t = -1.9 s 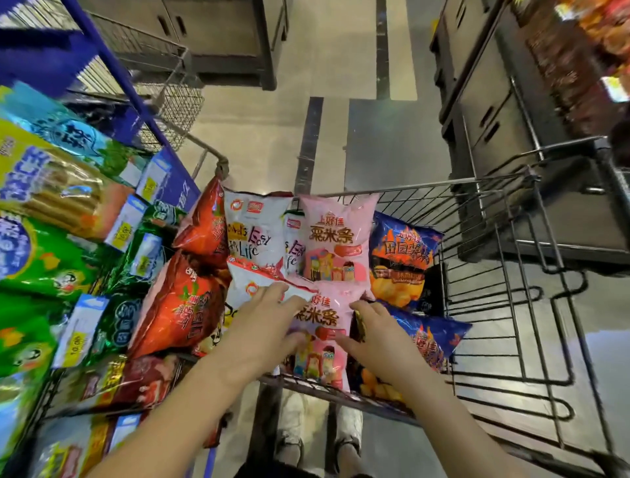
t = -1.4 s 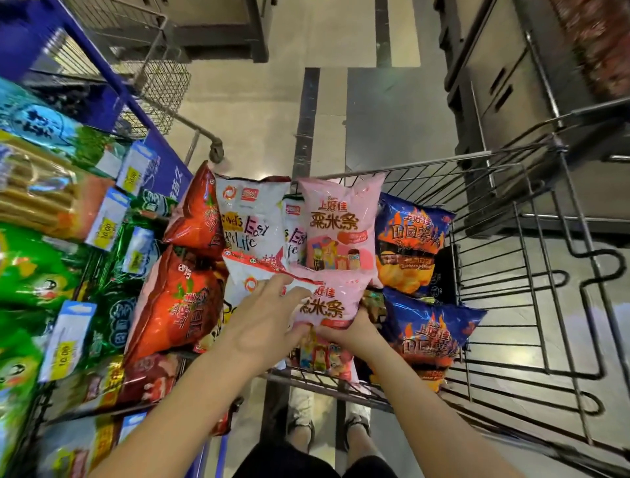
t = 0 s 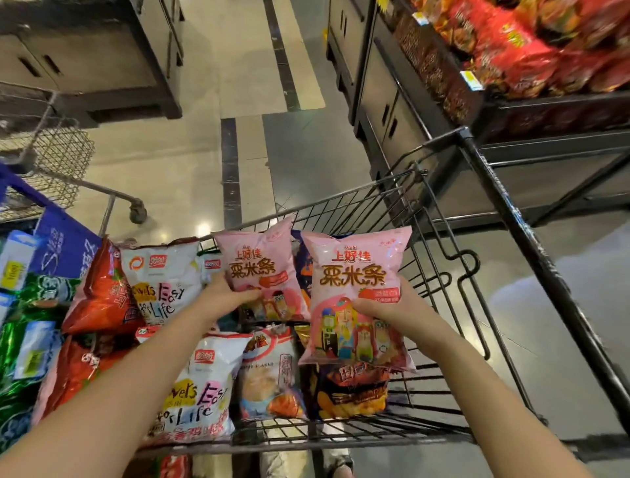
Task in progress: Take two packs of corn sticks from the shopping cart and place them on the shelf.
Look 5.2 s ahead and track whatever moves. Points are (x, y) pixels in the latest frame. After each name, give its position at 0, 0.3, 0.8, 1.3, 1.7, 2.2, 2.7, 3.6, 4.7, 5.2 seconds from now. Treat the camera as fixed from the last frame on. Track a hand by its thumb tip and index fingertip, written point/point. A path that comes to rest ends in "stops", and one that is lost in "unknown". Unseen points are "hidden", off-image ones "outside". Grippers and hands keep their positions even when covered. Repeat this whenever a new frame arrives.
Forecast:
pink corn sticks pack: (356, 296) (364, 285) (370, 266) (351, 242) (247, 238) (138, 281) outside hidden hidden hidden
pink corn sticks pack: (261, 274) (269, 272) (276, 262) (196, 254) (44, 291) outside hidden hidden hidden hidden
left hand: (264, 299)/(253, 280) (273, 291)/(264, 277) (281, 277)/(265, 258) (192, 280)/(182, 229) (42, 298)/(11, 251) outside unknown
right hand: (353, 306)/(352, 284) (359, 293)/(363, 274) (365, 274)/(373, 252) (358, 237)/(350, 213) (269, 218)/(265, 193) (143, 264)/(149, 213) outside unknown

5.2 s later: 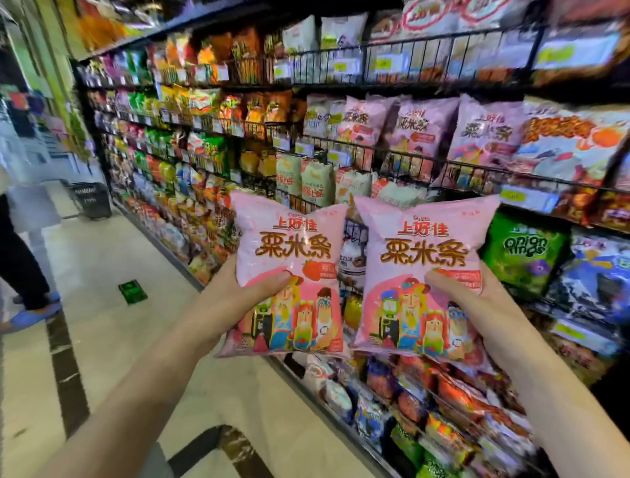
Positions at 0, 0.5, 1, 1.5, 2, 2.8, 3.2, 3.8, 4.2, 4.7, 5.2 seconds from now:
pink corn sticks pack: (423, 276) (377, 207) (378, 170) (372, 154) (413, 143) (455, 127) (451, 139) (463, 154) (460, 157) (446, 151) (458, 117)
pink corn sticks pack: (288, 275) (279, 202) (305, 161) (320, 149) (352, 136) (389, 103) (398, 103) (402, 122) (402, 132) stops
left hand: (288, 276)/(283, 249) (281, 201)/(279, 188) (304, 162)/(303, 154) (315, 149)/(326, 146) (346, 135)/(356, 133) (386, 114)/(389, 100) (395, 120)/(392, 102) (395, 136)/(403, 114) (394, 145)/(408, 123) (392, 144)/(392, 120) (436, 118)/(449, 96)
right hand: (431, 278)/(434, 251) (380, 204)/(391, 188) (375, 164)/(392, 157) (367, 150)/(400, 150) (414, 135)/(440, 134) (451, 123)/(489, 121) (446, 134)/(487, 134) (471, 154)/(486, 150) (468, 157)/(483, 152) (446, 145)/(475, 147) (460, 111)/(487, 110)

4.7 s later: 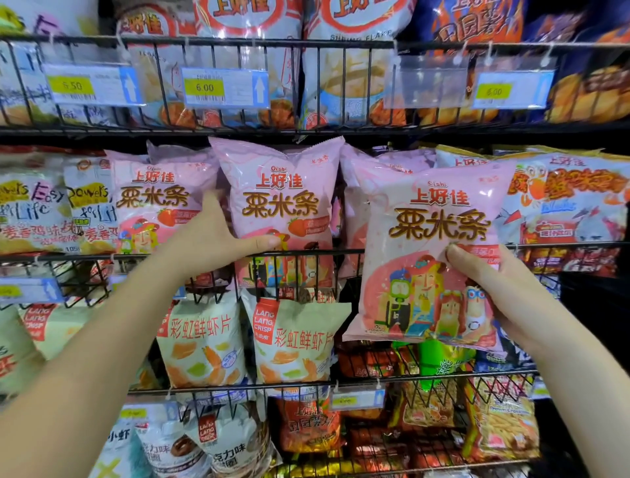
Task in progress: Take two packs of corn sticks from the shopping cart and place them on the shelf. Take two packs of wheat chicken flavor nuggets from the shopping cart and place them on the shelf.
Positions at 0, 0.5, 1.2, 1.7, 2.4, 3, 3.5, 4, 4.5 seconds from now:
pink corn sticks pack: (433, 252) (440, 191) (416, 175) (412, 182) (400, 201) (403, 209) (395, 213) hidden hidden
left hand: (278, 242)/(244, 191) (414, 200)/(375, 151) (404, 199)/(366, 140) (393, 188)/(352, 148) (383, 207)/(358, 206) (383, 247)/(347, 215) (494, 317)/(495, 249) outside unknown
right hand: (456, 249)/(439, 228) (462, 183)/(447, 171) (429, 196)/(438, 177) (419, 205)/(429, 194) (418, 215)/(432, 225) (416, 241)/(443, 246) (562, 343)/(578, 280) unknown

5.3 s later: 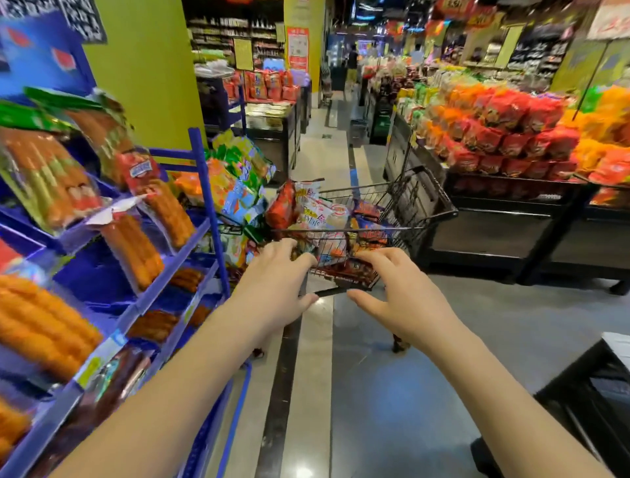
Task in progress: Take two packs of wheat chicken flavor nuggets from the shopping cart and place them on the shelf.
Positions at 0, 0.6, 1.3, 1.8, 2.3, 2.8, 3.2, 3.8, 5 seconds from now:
white chicken nuggets pack with bright red trim: (317, 219) (317, 219) (317, 219) (317, 219) (314, 220) (311, 214) (300, 190) (293, 188) (290, 166)
white chicken nuggets pack with dark red trim: (307, 194) (307, 194) (307, 194) (307, 194) (307, 194) (307, 194) (307, 194) (309, 193) (326, 169)
left hand: (320, 291)/(313, 252) (322, 216)/(318, 198) (313, 195)/(310, 186) (305, 205)/(303, 196) (313, 220)/(303, 213) (312, 213)/(304, 212) (301, 191)/(297, 181) (295, 179)/(284, 185) (292, 158)/(283, 161)
right hand: (348, 289)/(357, 249) (340, 211)/(347, 194) (330, 190)/(333, 180) (320, 194)/(323, 189) (323, 195)/(326, 192) (329, 192)/(331, 190) (314, 192)/(320, 197) (306, 194)/(313, 192) (328, 161)/(328, 162)

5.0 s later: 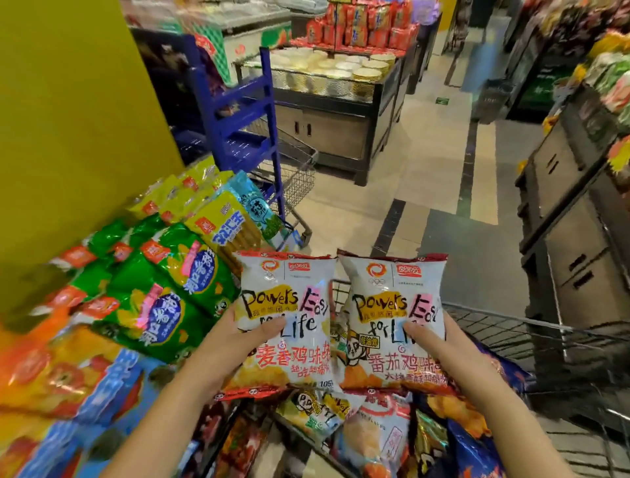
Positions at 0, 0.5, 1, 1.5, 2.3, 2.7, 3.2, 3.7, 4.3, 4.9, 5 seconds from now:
white chicken nuggets pack with bright red trim: (283, 323) outside hidden hidden hidden hidden hidden hidden hidden hidden hidden
white chicken nuggets pack with dark red trim: (394, 321) (275, 440) hidden hidden hidden hidden hidden hidden hidden hidden hidden
left hand: (288, 316)/(275, 292) outside unknown
right hand: (404, 322)/(405, 306) (278, 444)/(272, 391) unknown

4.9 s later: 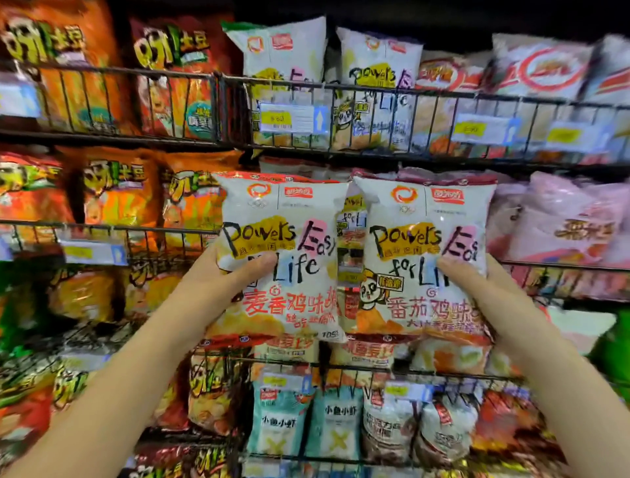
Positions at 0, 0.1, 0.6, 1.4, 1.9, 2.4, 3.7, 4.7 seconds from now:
white chicken nuggets pack with bright red trim: (281, 258) (280, 258) (269, 236) (267, 231) (276, 235) (296, 222) (297, 180) (293, 206)
white chicken nuggets pack with dark red trim: (421, 258) (417, 256) (417, 164) (368, 210) (370, 220) (379, 220) (361, 202) (361, 202)
left hand: (276, 256)/(264, 233) (280, 257)/(271, 234) (267, 236)/(259, 218) (261, 229)/(252, 212) (280, 230)/(263, 217) (295, 219)/(284, 200) (281, 201)/(264, 162) (280, 213)/(260, 174)
right hand: (448, 258)/(450, 233) (446, 256)/(448, 232) (425, 182)/(428, 163) (371, 223)/(380, 209) (375, 227)/(393, 235) (391, 221)/(411, 219) (299, 206)/(314, 178) (297, 213)/(325, 216)

